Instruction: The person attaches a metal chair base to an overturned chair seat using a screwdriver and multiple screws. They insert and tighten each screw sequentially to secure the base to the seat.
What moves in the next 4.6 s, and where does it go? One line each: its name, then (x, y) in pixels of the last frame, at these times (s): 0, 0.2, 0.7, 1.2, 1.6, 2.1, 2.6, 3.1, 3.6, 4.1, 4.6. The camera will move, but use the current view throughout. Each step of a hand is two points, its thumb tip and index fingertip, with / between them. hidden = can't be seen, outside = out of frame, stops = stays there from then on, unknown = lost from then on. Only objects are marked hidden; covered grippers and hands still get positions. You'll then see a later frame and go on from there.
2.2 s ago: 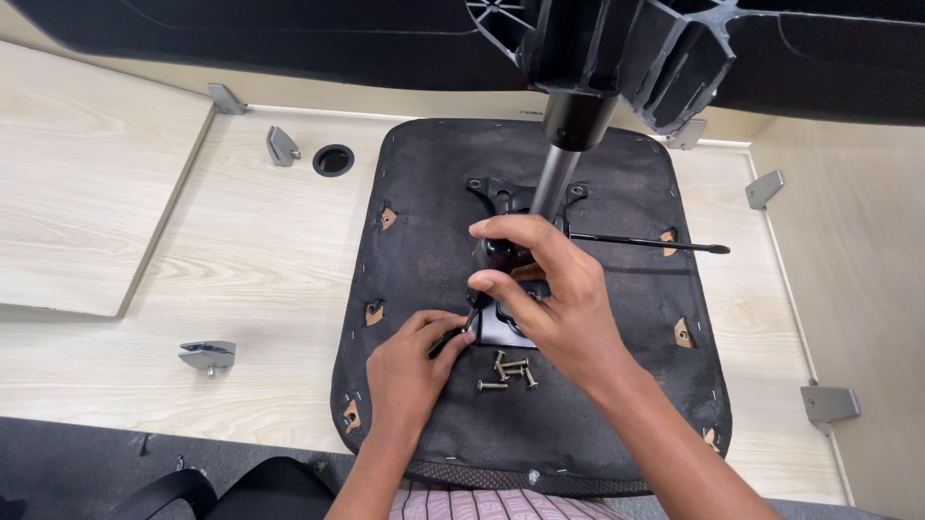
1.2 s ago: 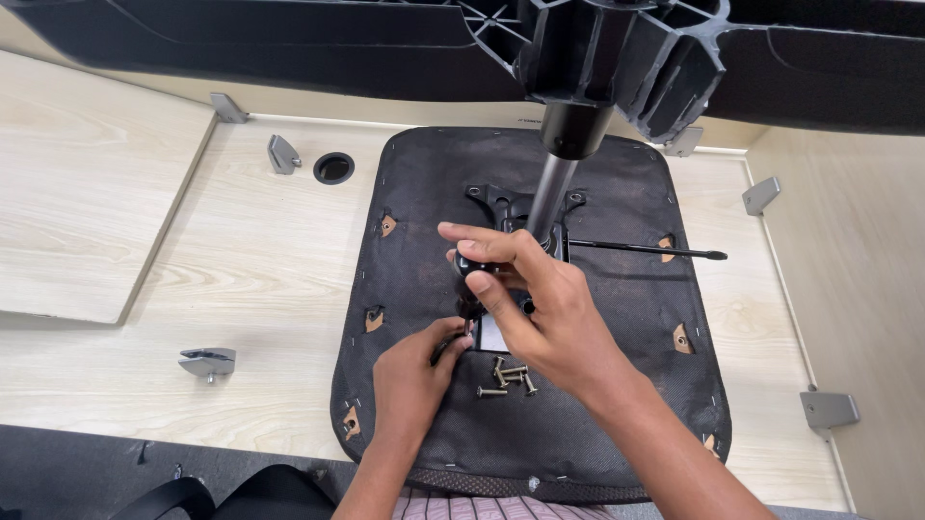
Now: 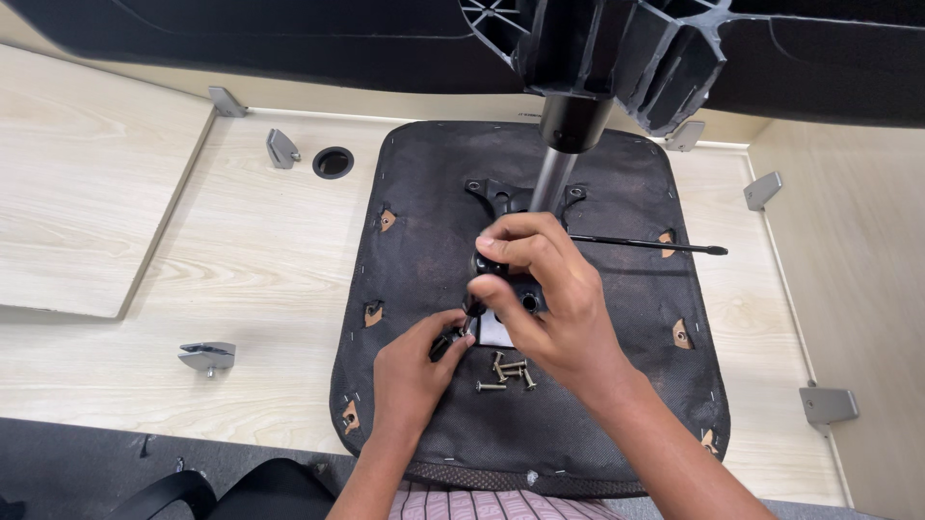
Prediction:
right hand: (474, 280)/(484, 249) (484, 271)/(484, 245) (464, 284)/(485, 243) (500, 279)/(498, 248) (500, 277)/(506, 251) (471, 275)/(505, 248) (494, 269)/(506, 245) (490, 279)/(490, 254) (455, 289)/(472, 256) (484, 285)/(483, 259) (470, 280)/(490, 257)

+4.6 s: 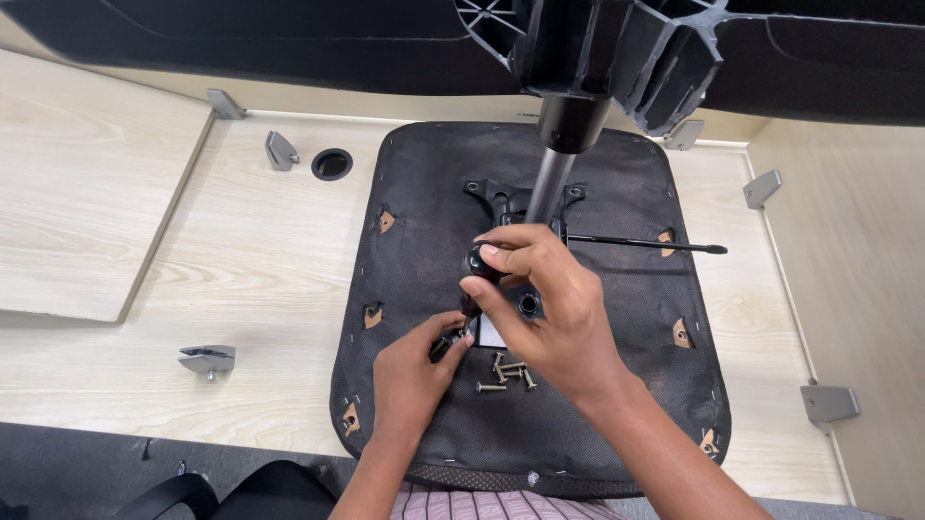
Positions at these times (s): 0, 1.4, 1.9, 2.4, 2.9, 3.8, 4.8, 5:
right hand: (470, 281)/(489, 257) (482, 279)/(474, 246) (464, 290)/(490, 255) (492, 283)/(498, 261) (464, 285)/(501, 253) (479, 273)/(472, 233) (472, 278)/(490, 243) (481, 280)/(473, 246)

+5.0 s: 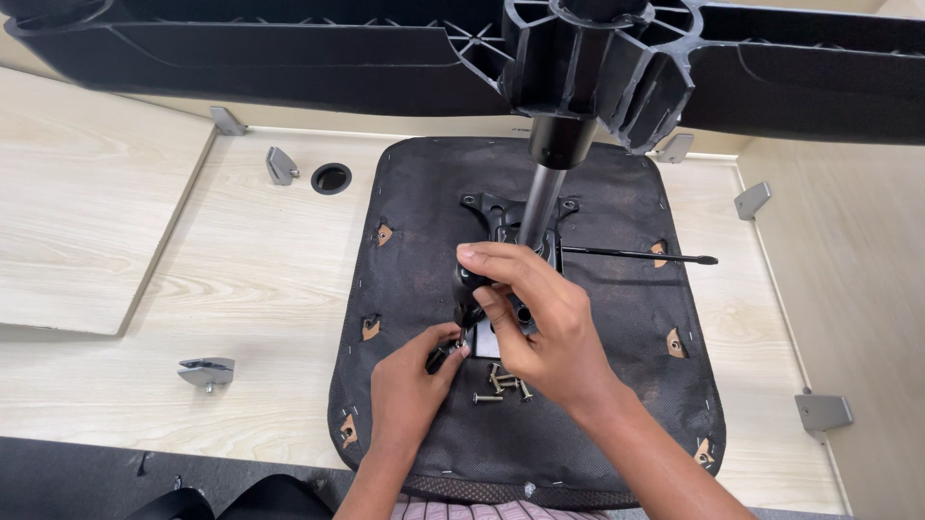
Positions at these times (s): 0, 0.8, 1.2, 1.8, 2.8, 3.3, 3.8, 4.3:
black-handled screwdriver: (468, 295) (465, 302) (464, 303) (478, 293) (451, 286) (480, 280) (472, 288) (455, 299)
left hand: (464, 350)/(454, 327) (463, 349)/(447, 324) (466, 351)/(448, 325) (466, 349)/(457, 333) (449, 339)/(448, 321) (470, 353)/(456, 334) (461, 351)/(447, 347) (459, 351)/(450, 342)
right hand: (474, 291)/(466, 258) (471, 300)/(460, 266) (463, 299)/(447, 267) (455, 297)/(471, 254) (434, 289)/(431, 252) (463, 273)/(487, 241) (472, 281)/(450, 240) (425, 309)/(428, 274)

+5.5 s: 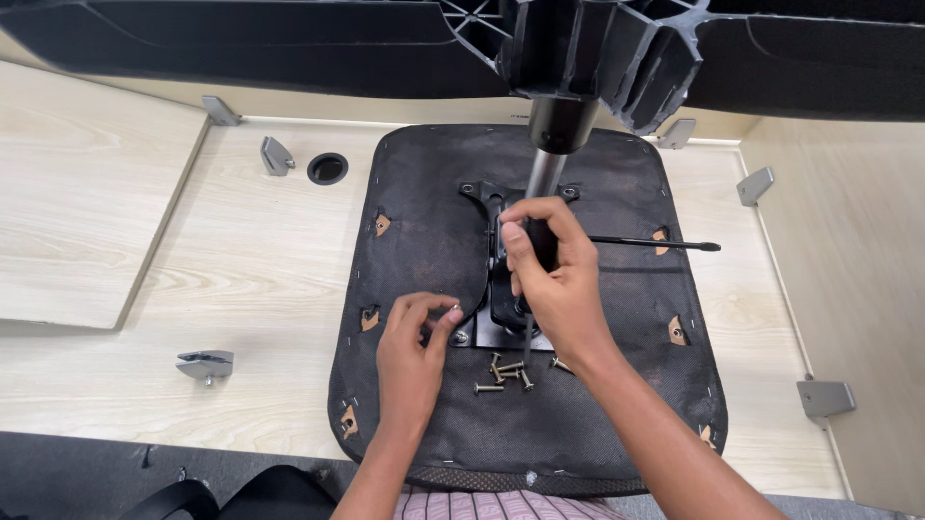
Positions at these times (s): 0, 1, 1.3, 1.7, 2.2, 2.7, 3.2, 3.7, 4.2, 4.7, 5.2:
black-handled screwdriver: (533, 274) (528, 288) (529, 287) (529, 286) (532, 284) (533, 286) (514, 300) (601, 311) (656, 240) (647, 216) (652, 210)
silver screw: (454, 309) (437, 308) (439, 330) (440, 354) (445, 357) (450, 361) (456, 365) hidden hidden hidden hidden
silver screw: (494, 368) (494, 368) (494, 368) (494, 368) (501, 363) (499, 360) (472, 288) (531, 270) (590, 184) (573, 186) (570, 187)
left hand: (457, 316)/(452, 308) (451, 321)/(447, 315) (444, 332)/(436, 324) (461, 378)/(452, 360) (520, 383)/(510, 364) (497, 362)/(498, 352) (462, 279)/(465, 284) (507, 300)/(489, 272) (538, 330)/(521, 271) stops
right hand: (506, 232)/(505, 227) (502, 291)/(515, 279) (503, 285)/(515, 278) (504, 283)/(515, 280) (506, 283)/(516, 279) (505, 280)/(515, 277) (472, 302)/(482, 296) (535, 266)/(537, 273) (597, 178)/(599, 185) (587, 179)/(584, 181) (579, 182)/(581, 187)

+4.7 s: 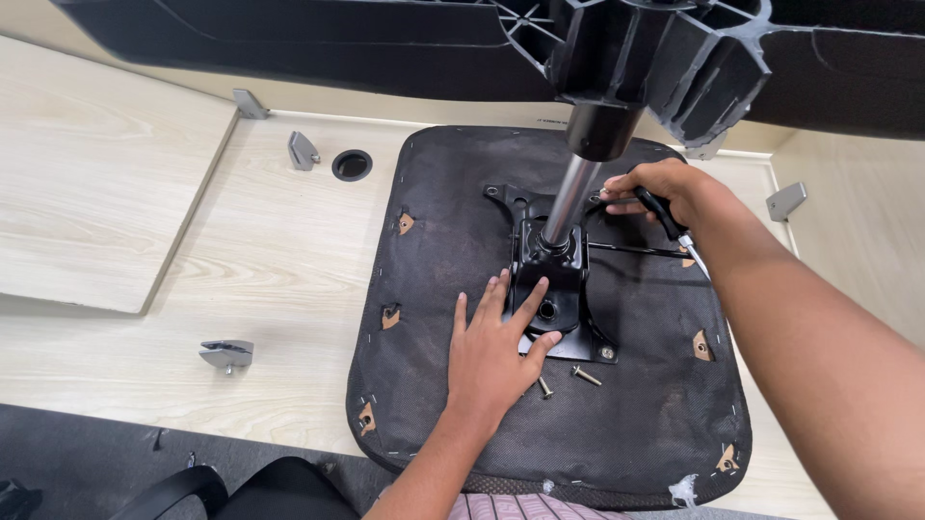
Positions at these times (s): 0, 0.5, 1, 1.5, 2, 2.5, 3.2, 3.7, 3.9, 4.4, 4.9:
black-handled screwdriver: (672, 227) (677, 221) (671, 215) (662, 214) (664, 191) (689, 213) (693, 204) (697, 191) (695, 189) (682, 166) (659, 162)
right hand: (612, 187)/(609, 188) (604, 189)/(605, 194) (601, 195)/(602, 196) (600, 196)/(608, 195) (666, 116)/(660, 122) (749, 197)/(773, 193) (755, 187)/(767, 193) (751, 164)/(775, 171) (748, 162)/(769, 169) (694, 144)/(738, 125) (687, 139)/(755, 97)

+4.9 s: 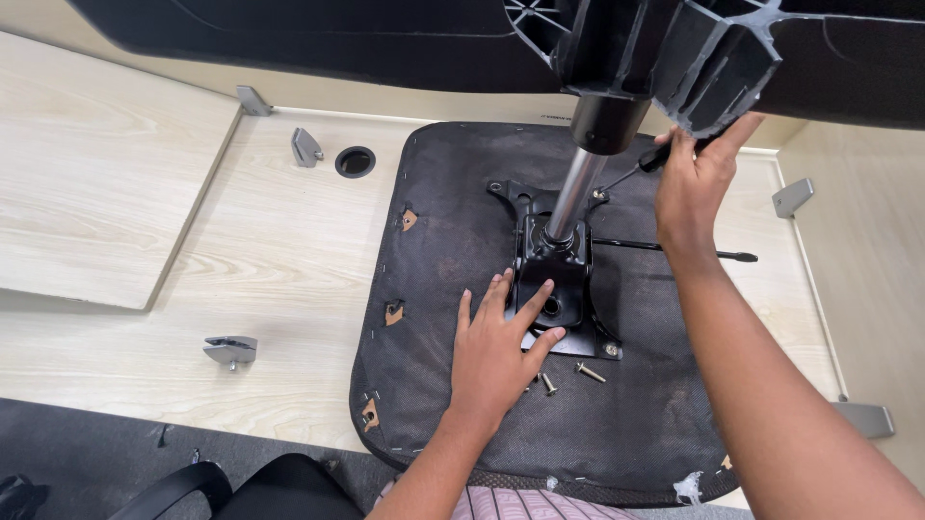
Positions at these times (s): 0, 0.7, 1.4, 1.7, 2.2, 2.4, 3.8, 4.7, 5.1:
black-handled screwdriver: (661, 156) (679, 184) (646, 145) (629, 150) (631, 145) (631, 145) (650, 151) (647, 151) (632, 148)
left hand: (563, 331)/(548, 280) (560, 333)/(547, 283) (558, 322)/(543, 282) (580, 269)/(524, 212) (583, 237)/(566, 219) (581, 236)/(558, 235) (579, 236)/(562, 229) stops
right hand: (689, 132)/(757, 90) (705, 160)/(732, 152) (677, 104)/(654, 127) (642, 103)/(641, 118) (659, 110)/(652, 136) (657, 110)/(650, 131) (692, 129)/(680, 121) (683, 116)/(689, 107) (655, 117)/(664, 120)

